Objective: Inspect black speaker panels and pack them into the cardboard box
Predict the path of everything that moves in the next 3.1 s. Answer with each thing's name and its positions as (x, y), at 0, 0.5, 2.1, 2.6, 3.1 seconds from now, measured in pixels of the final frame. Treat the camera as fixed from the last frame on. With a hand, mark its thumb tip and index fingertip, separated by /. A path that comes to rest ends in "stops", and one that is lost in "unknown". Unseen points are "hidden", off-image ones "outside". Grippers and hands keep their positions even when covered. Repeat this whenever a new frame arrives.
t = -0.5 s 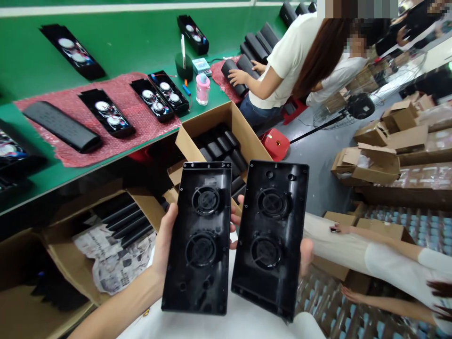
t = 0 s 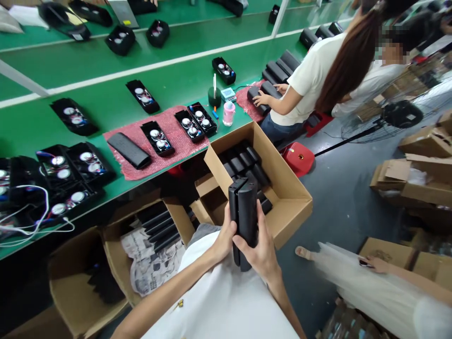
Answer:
black speaker panel: (234, 222) (232, 199) hidden hidden hidden
black speaker panel: (246, 220) (245, 206) (252, 180) hidden hidden
left hand: (232, 218)/(235, 197) (236, 208)/(241, 205) (207, 238)/(206, 242) unknown
right hand: (235, 233)/(258, 201) (239, 229)/(263, 194) (249, 177)/(252, 174) unknown

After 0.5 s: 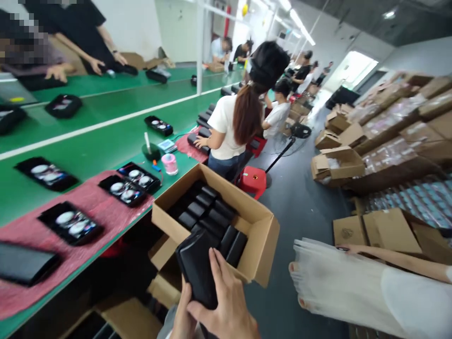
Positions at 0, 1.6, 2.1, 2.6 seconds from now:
black speaker panel: (201, 268) (218, 218) hidden hidden
left hand: (191, 276)/(200, 266) (176, 330)/(178, 336) unknown
right hand: (196, 306)/(212, 248) (214, 217)/(217, 212) unknown

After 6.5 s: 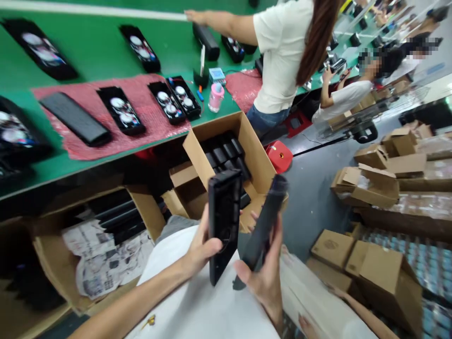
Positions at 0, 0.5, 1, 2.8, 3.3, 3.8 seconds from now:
black speaker panel: (225, 224) (226, 212) hidden hidden hidden hidden
black speaker panel: (262, 233) (238, 215) (250, 175) hidden hidden hidden
pair of black speaker panels: hidden hidden hidden hidden (103, 245) (132, 234)
left hand: (216, 241)/(229, 210) (231, 211)/(233, 207) (240, 186)/(236, 180) unknown
right hand: (231, 259)/(260, 218) (232, 227)/(252, 200) (249, 179)/(253, 175) unknown

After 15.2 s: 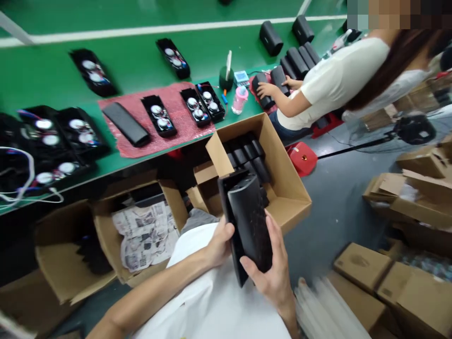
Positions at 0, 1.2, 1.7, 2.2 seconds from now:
black speaker panel: (230, 229) (256, 207) (272, 207) (270, 216)
black speaker panel: (251, 224) (262, 210) (279, 211) (274, 220)
left hand: (232, 227)/(248, 210) (271, 202)/(264, 193) (285, 200)/(280, 195) (278, 214)/(276, 216)
right hand: (245, 253)/(268, 218) (256, 217)/(269, 202) (272, 214)/(287, 205) (290, 213)/(292, 193)

